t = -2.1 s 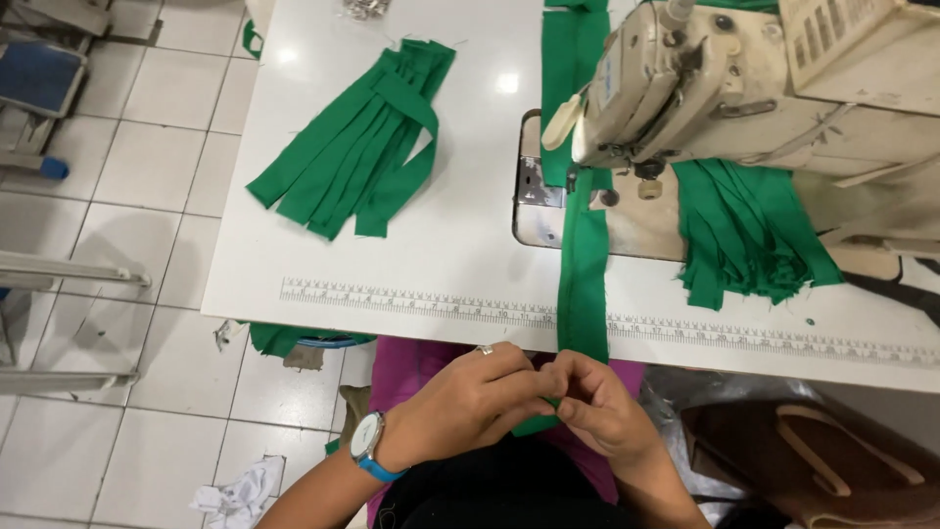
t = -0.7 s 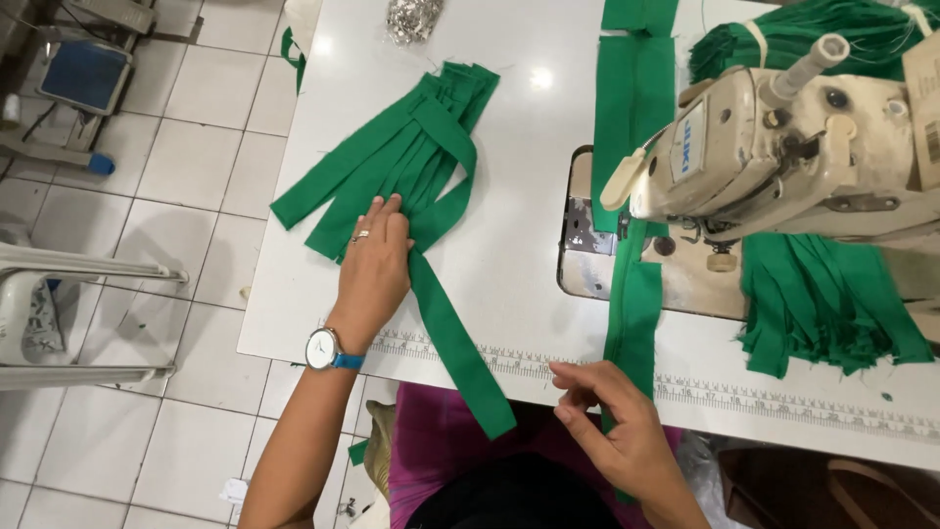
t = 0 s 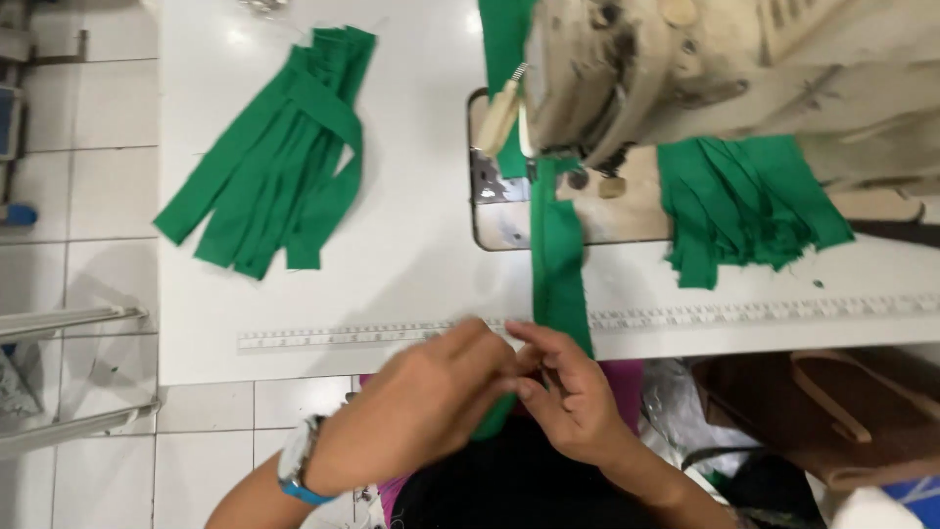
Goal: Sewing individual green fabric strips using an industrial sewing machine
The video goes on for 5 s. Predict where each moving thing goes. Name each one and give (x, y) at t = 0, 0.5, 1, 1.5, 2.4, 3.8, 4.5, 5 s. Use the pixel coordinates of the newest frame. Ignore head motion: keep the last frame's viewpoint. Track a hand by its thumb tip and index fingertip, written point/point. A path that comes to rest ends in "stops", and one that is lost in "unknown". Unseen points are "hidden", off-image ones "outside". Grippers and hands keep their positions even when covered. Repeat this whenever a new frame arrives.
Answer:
green fabric strip: (499, 411) (549, 313) (533, 282) (529, 288) (524, 279) (518, 283) stops
green fabric strip with zipper: (561, 294) (561, 294) (561, 294) (566, 290) (566, 296) (568, 276) (567, 290) (567, 290)
left hand: (510, 381)/(500, 377) (525, 244)/(522, 237) (529, 203)/(519, 199) (528, 207)/(522, 200) (532, 214)/(530, 210) (537, 198)/(519, 178) stops
right hand: (523, 383)/(518, 327) (543, 302)/(555, 274) (538, 280)/(542, 247) (534, 278)/(525, 264) (551, 210)/(544, 185) (545, 181)/(566, 168) (545, 211)/(573, 178) (543, 214)/(574, 180)

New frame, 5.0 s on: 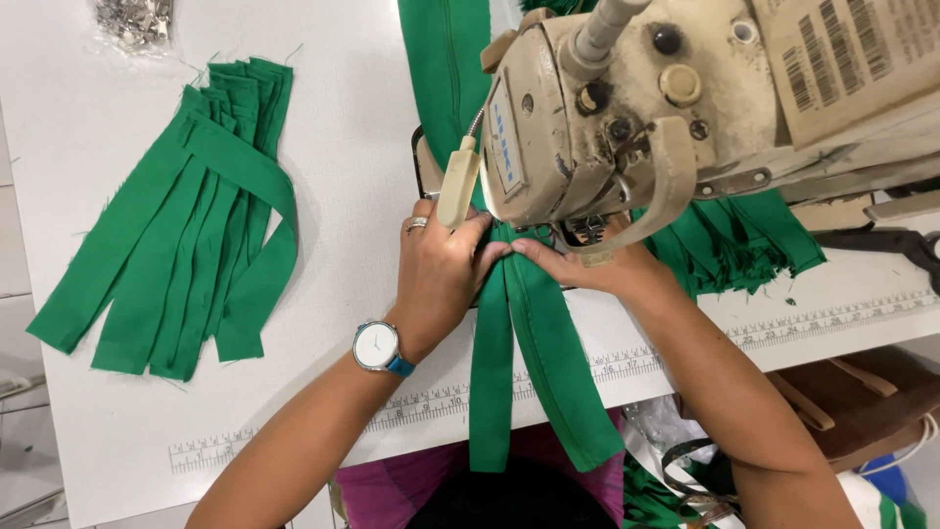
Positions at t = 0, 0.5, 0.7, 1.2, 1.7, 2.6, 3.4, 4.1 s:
green fabric strip: (492, 345) (495, 342) (490, 338) (486, 343) (486, 345) (496, 320) (502, 329) (501, 291)
green fabric strip with zipper: (549, 338) (549, 335) (549, 335) (549, 335) (558, 339) (546, 312) (546, 318) (542, 290)
left hand: (509, 245)/(488, 222) (511, 248)/(488, 221) (508, 246)/(487, 219) (507, 252)/(486, 224) (507, 251)/(486, 224) (505, 279)/(516, 259) (520, 286)/(517, 273) (500, 257)/(512, 253)
right hand: (516, 261)/(541, 213) (875, 206)/(875, 197) (861, 211)/(850, 202) (659, 288)/(662, 269) (516, 271)/(511, 232) (519, 323)/(509, 312) (523, 325)/(529, 312) (527, 305)/(533, 298)

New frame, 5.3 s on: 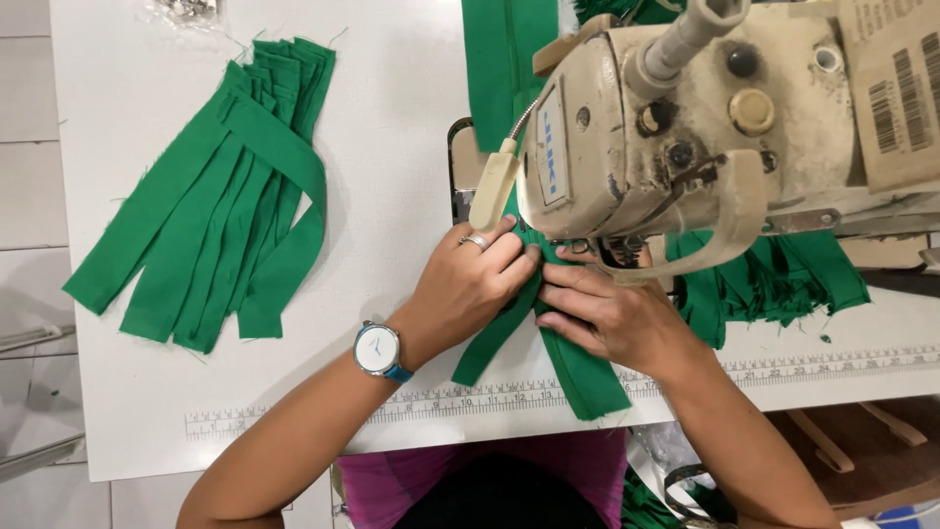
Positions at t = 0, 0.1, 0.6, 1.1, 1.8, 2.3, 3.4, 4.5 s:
green fabric strip: (523, 291) (526, 291) (538, 282) (529, 272) (526, 254) (536, 248) (508, 248) (510, 238)
green fabric strip with zipper: (555, 279) (555, 277) (562, 261) (557, 255) (558, 259) (563, 251) (547, 237) (554, 236)
green fabric strip: (314, 182) (314, 182) (314, 182) (314, 182) (314, 182) (314, 182) (222, 232) (194, 202)
left hand: (528, 261)/(531, 253) (534, 262)/(536, 254) (539, 278)/(534, 271) (528, 258)/(529, 253) (534, 289)/(528, 279) (532, 274)/(522, 273) (183, 138)/(185, 116) (336, 153)/(237, 98)
right hand: (546, 315)/(543, 302) (544, 313)/(542, 302) (546, 315)/(560, 317) (546, 315)/(548, 308) (540, 333)/(560, 333) (548, 326)/(552, 309) (537, 282)/(515, 289) (538, 292)/(524, 290)

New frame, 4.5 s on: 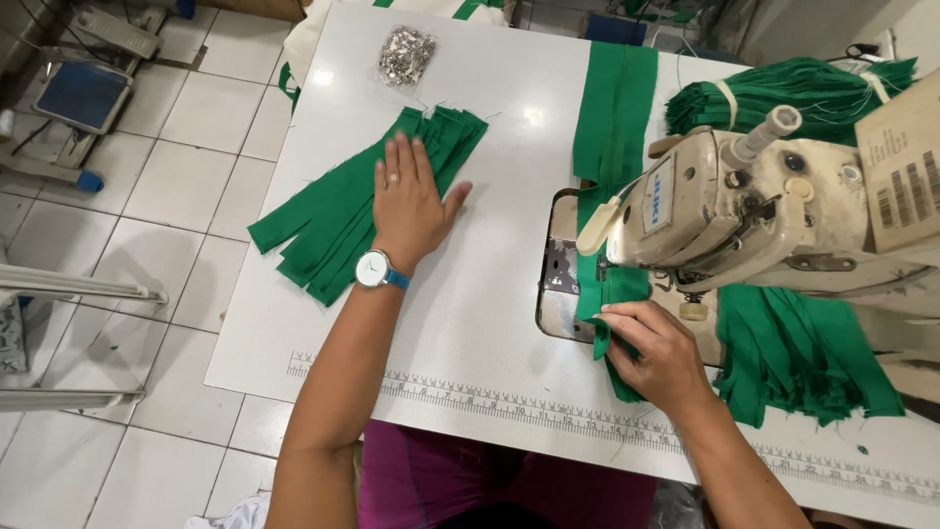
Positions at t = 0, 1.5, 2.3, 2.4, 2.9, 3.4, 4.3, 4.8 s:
green fabric strip: (360, 198) (355, 178) stops
left hand: (471, 189)/(417, 138) (593, 330)/(590, 326) (602, 305)/(604, 303) (603, 312)/(602, 311) (608, 322)/(604, 317) (602, 320)/(594, 317) (607, 319)/(598, 313) (584, 338)/(580, 324)
right hand: (604, 329)/(594, 323) (592, 382)/(604, 365) (591, 353)/(603, 342) (590, 355)/(603, 348) (599, 361)/(604, 356) (600, 360)/(606, 361) (602, 347)/(599, 342) (604, 352)/(599, 344)

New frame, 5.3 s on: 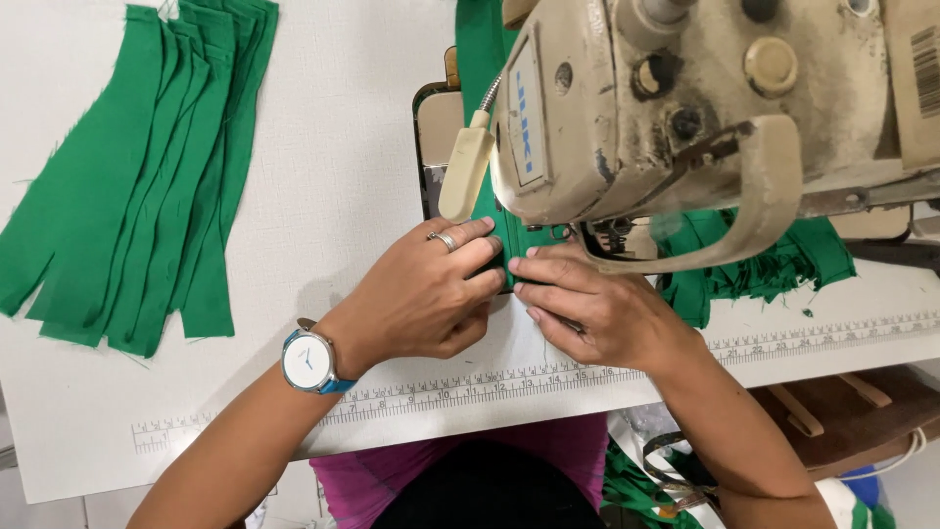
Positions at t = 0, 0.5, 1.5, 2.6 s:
green fabric strip: (491, 198) (478, 111) (460, 47) (489, 47)
green fabric strip with zipper: (529, 232) (496, 79) (496, 30) (512, 39)
left hand: (487, 304)/(490, 281) (473, 281)/(485, 253) (471, 231)/(469, 188) (244, 298)/(239, 294)
right hand: (530, 307)/(516, 297) (524, 277)/(507, 263) (574, 228)/(596, 214) (599, 205)/(588, 189)

